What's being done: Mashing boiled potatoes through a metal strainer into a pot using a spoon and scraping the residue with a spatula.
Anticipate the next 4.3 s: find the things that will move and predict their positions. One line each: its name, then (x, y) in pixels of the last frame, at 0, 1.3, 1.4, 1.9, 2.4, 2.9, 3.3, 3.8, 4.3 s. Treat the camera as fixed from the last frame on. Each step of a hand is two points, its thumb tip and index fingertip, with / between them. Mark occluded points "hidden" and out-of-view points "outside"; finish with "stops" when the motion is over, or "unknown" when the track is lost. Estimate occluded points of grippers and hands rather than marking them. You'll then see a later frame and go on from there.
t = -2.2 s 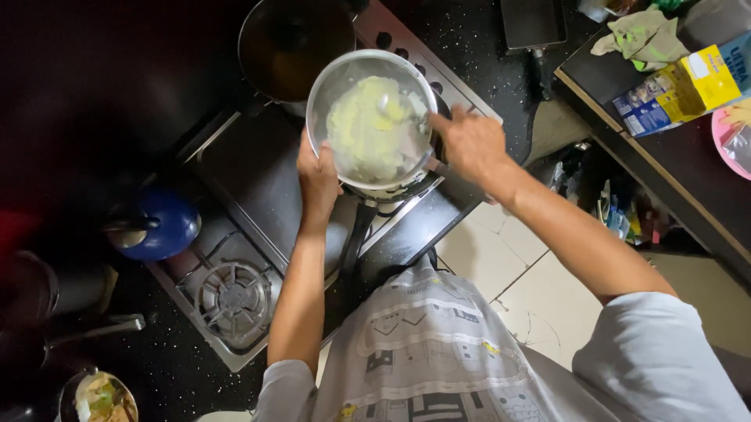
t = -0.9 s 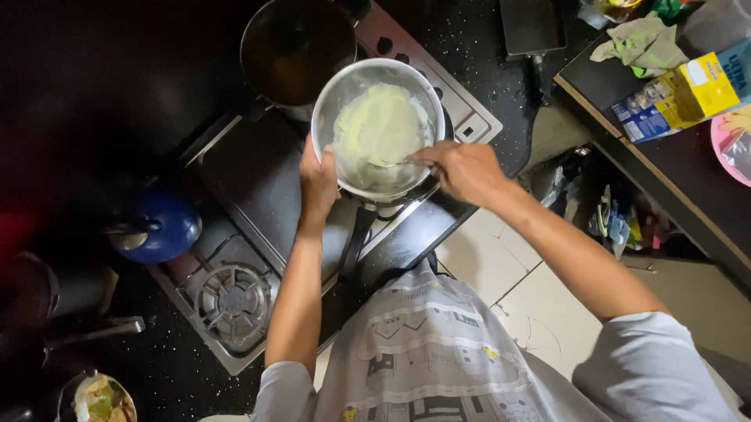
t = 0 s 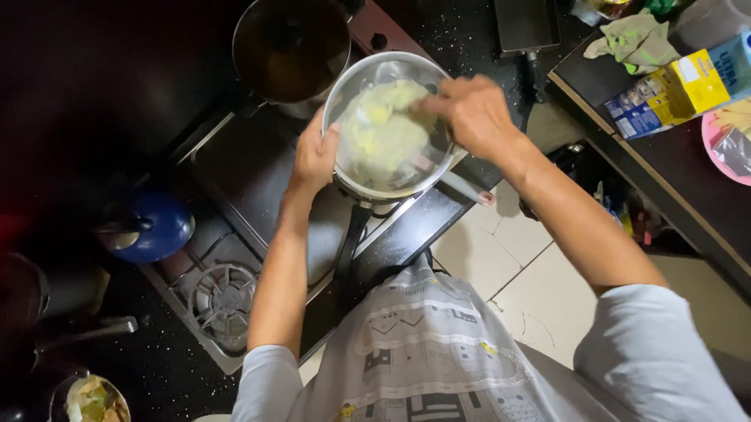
metal mesh strainer: (391, 124) (374, 118) (371, 112) (365, 105) (371, 112) (366, 106) (371, 112) (363, 113) (365, 115)
metal spoon: (405, 108) (410, 90) (410, 111) (388, 157) (397, 133) (387, 155) (396, 134) (389, 147) (387, 162)
left hand: (335, 125)/(339, 99) (319, 112)/(326, 87) (316, 111)/(321, 81) (316, 122)/(315, 97) (324, 138)/(319, 118) (322, 139)/(316, 118) stops
right hand: (438, 120)/(415, 113) (463, 103)/(437, 90) (461, 122)/(429, 114) (418, 174)/(407, 159) (414, 158)/(404, 145) (420, 176)/(405, 158) (424, 164)/(410, 140) (432, 169)/(415, 148) (429, 172)/(410, 156)

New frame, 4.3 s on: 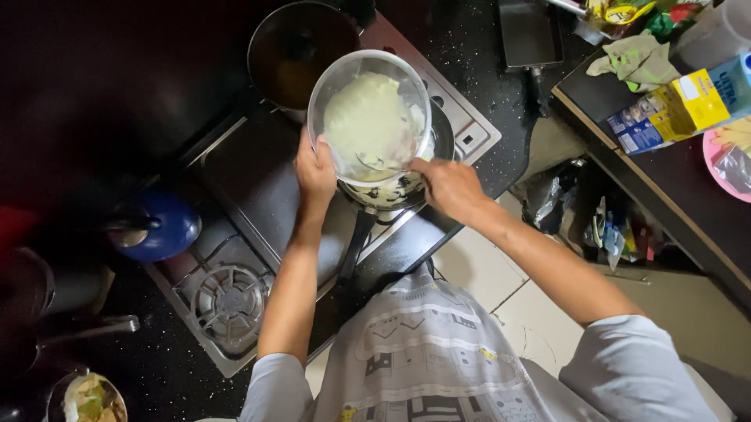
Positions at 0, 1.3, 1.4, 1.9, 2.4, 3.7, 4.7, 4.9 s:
metal spoon: (390, 164) (409, 100) (408, 139) (395, 154) (380, 159) (412, 120) (378, 169) (413, 130)
right hand: (432, 175)/(413, 159) (456, 129)/(426, 112) (457, 144)/(426, 128) (432, 173)/(417, 145) (422, 181)/(397, 160) (421, 167)/(424, 132) (419, 185)/(399, 171) (423, 161)/(427, 141)

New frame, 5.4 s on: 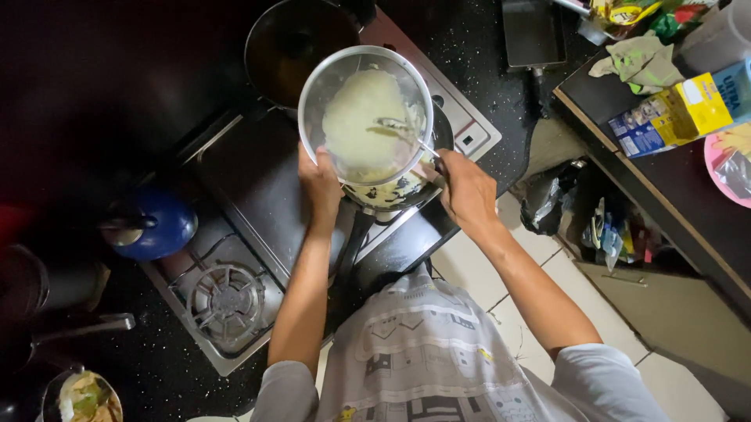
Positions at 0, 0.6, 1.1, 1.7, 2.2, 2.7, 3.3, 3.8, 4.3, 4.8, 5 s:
metal mesh strainer: (366, 115) (365, 115) (363, 121) (300, 100) (300, 104) (307, 106) (351, 109) (358, 114) (363, 116) (358, 118) (356, 119)
metal spoon: (412, 137) (408, 138) (367, 169) (317, 148) (316, 150) (321, 151) (372, 148) (379, 150) (385, 151) (375, 152) (374, 154)
pink spatula with gray handle: (426, 172) (426, 172) (426, 172) (426, 160) (430, 170) (447, 148) (429, 144) (422, 141) (411, 143) (420, 136) (433, 133)
left hand: (321, 146)/(318, 125) (322, 148)/(315, 129) (325, 162)/(312, 147) (271, 148)/(263, 134) (270, 149)/(259, 133) (277, 151)/(270, 135) (317, 151)/(303, 134) (323, 157)/(309, 134) (327, 157)/(314, 136) (323, 159)/(318, 141) (319, 157)/(314, 138)
right hand: (448, 173)/(441, 156) (438, 168)/(434, 151) (433, 169)/(433, 165) (456, 191)/(454, 173) (461, 199)/(459, 194) (484, 194)/(484, 177) (493, 174)/(459, 139) (484, 166)/(446, 131) (459, 172)/(437, 145) (468, 156)/(470, 153) (485, 151)/(482, 149)

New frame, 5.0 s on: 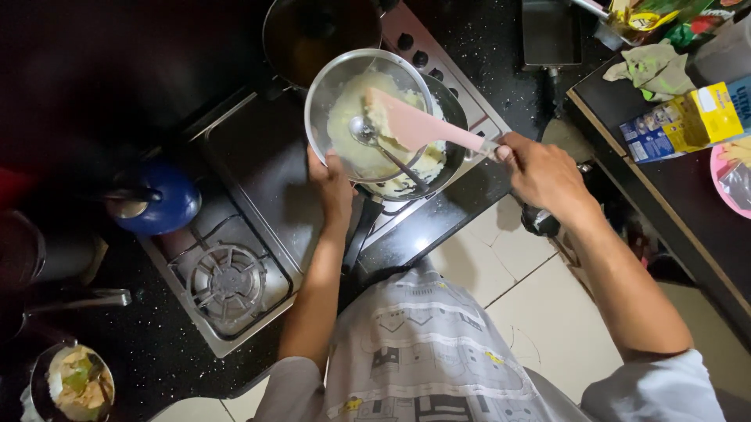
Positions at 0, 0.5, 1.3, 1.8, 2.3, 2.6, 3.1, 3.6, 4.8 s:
metal mesh strainer: (368, 115) (358, 118) (352, 118) (353, 125) (330, 119) (339, 120) (358, 123) (375, 133) (376, 126)
metal spoon: (385, 151) (374, 155) (374, 148) (371, 154) (354, 147) (363, 147) (379, 149) (416, 125) (407, 116)
pink spatula with gray handle: (446, 132) (455, 130) (448, 118) (471, 110) (469, 117) (437, 158) (443, 167) stops
left hand: (329, 152)/(325, 132) (318, 150)/(312, 128) (312, 149)/(309, 133) (309, 153)/(310, 137) (293, 153)/(288, 135) (302, 152)/(295, 134) (319, 155)/(310, 137) (330, 157)/(323, 132) (333, 158)/(329, 136)
right hand: (498, 153)/(495, 150) (493, 152)/(501, 143) (486, 125)/(495, 117) (520, 119)/(530, 102) (521, 151)/(516, 128) (457, 180)/(449, 160) (416, 169)/(423, 144) (462, 128)/(450, 114) (457, 134)/(438, 117)

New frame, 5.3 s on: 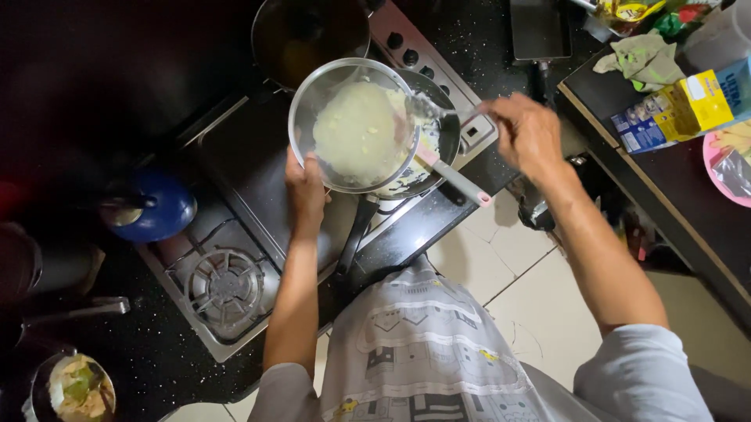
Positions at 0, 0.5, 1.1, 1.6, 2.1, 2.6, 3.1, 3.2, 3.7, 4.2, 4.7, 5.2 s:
metal mesh strainer: (354, 125) (366, 129) (338, 118) (336, 115) (354, 121) (369, 119) (386, 121) (386, 119) (381, 122) (376, 118) (381, 126) (382, 125)
metal spoon: (452, 113) (412, 125) (404, 128) (429, 148) (410, 128) (408, 134) (397, 123) (387, 154) (388, 151) (383, 164) (421, 103) (393, 143)
left hand: (312, 155)/(299, 129) (323, 159)/(321, 140) (303, 158)/(296, 141) (303, 158)/(287, 140) (316, 159)/(309, 138) (324, 150)/(315, 124) (335, 146)/(330, 121) stops
right hand: (498, 121)/(479, 110) (462, 139)/(444, 124) (442, 150)/(433, 138) (443, 168)/(435, 165) (450, 154)/(440, 134) (432, 155)/(425, 137) (439, 155)/(419, 140) (436, 167)/(417, 155) (431, 159)/(417, 150) (422, 172)/(409, 162) (465, 135)/(445, 113) (432, 163)/(418, 152)

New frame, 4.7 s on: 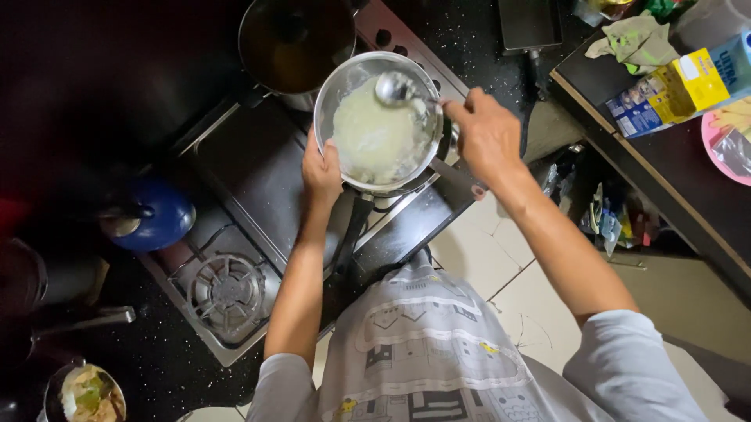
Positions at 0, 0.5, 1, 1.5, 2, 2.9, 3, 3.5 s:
metal mesh strainer: (379, 121) (380, 120) (373, 117) (374, 121) (370, 119) (345, 124) (341, 124) (339, 144)
metal spoon: (419, 96) (392, 138) (388, 144) (390, 144) (380, 173) (708, 190) outside outside
left hand: (329, 140)/(323, 115) (329, 140)/(322, 115) (325, 145)/(318, 120) (328, 149)/(320, 124) (329, 149)/(317, 124) (316, 160)/(307, 144) (315, 160)/(303, 142) (319, 182)/(308, 171)
right hand: (464, 127)/(444, 105) (432, 157)/(418, 146) (426, 178)/(412, 160) (420, 167)/(412, 169) (412, 186)/(405, 174) (703, 235)/(696, 229) outside outside

